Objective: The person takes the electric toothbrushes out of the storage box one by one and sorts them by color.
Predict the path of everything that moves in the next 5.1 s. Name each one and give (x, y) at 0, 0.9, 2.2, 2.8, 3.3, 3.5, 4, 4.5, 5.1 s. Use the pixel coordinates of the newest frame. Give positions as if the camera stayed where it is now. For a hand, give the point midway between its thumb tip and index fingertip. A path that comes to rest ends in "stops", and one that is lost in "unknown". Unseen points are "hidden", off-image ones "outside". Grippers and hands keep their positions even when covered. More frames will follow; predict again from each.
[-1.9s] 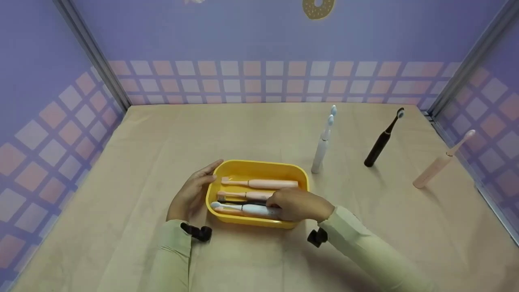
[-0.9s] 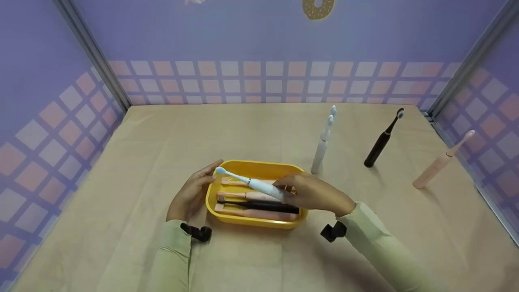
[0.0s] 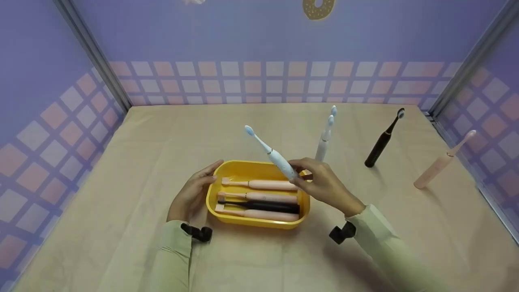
white electric toothbrush: (277, 160) (311, 146) (337, 143) (340, 142) (338, 142) (337, 142) (336, 142) (334, 144) (331, 146)
right hand: (285, 170) (309, 157) (330, 152) (334, 151) (333, 150) (332, 150) (330, 150) (328, 151) (326, 153)

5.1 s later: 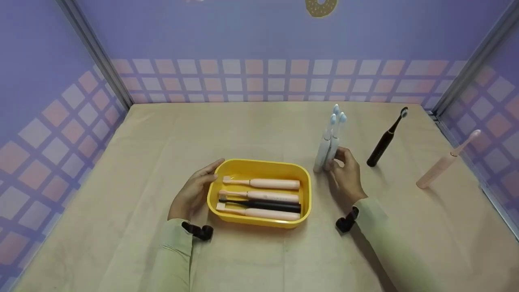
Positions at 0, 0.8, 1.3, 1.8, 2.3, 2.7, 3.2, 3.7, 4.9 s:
right hand: (327, 152) (328, 152) (328, 153) (332, 152) (335, 152) (331, 151) (320, 153) (304, 154) (276, 180)

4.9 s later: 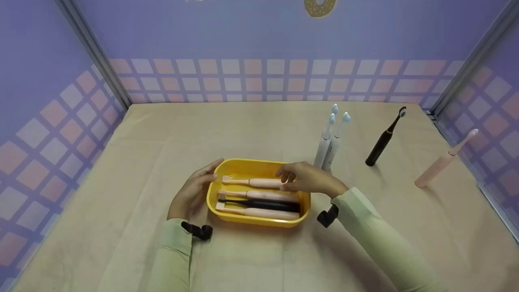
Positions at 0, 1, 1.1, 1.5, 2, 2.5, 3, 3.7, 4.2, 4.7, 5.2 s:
right hand: (275, 180) (275, 189) (274, 189) (271, 190) (270, 193) (270, 193) (270, 193) (271, 192) stops

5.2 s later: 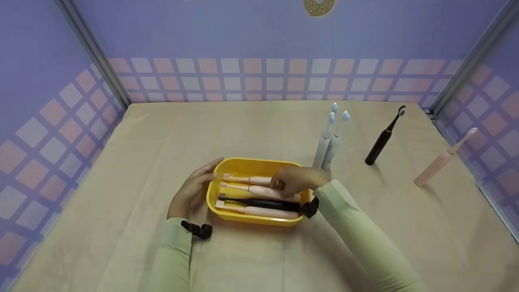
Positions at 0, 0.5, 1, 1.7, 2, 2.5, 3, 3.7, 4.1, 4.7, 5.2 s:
pink electric toothbrush: (260, 191) (261, 188) (261, 185) (265, 178) (265, 177) (271, 174) (279, 173) (288, 173) (297, 173) (305, 169) (316, 166)
right hand: (273, 189) (274, 188) (274, 188) (279, 183) (280, 181) (285, 181) (293, 181) (300, 180) (308, 180) (316, 177) (327, 175)

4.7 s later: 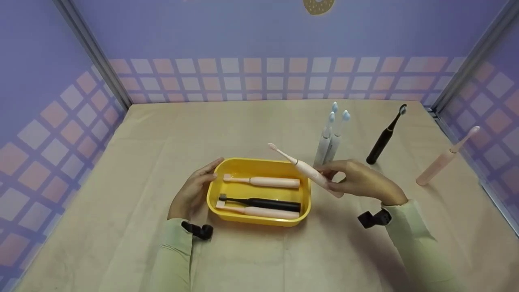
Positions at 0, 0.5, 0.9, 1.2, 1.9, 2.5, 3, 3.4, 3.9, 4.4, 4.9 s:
pink electric toothbrush: (306, 169) (317, 166) (330, 158) (346, 149) (370, 147) (390, 144) (415, 146) (427, 151) (443, 160) (449, 162) (449, 166)
right hand: (317, 176) (328, 174) (336, 168) (349, 162) (366, 159) (382, 157) (403, 157) (412, 162) (424, 168) (431, 170) (433, 176)

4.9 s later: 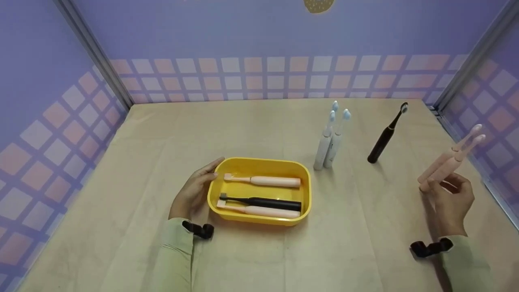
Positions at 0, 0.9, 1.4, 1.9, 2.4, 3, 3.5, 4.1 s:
right hand: (435, 174) (433, 175) (439, 173) (447, 171) (434, 165) (406, 160) (378, 160) (346, 162)

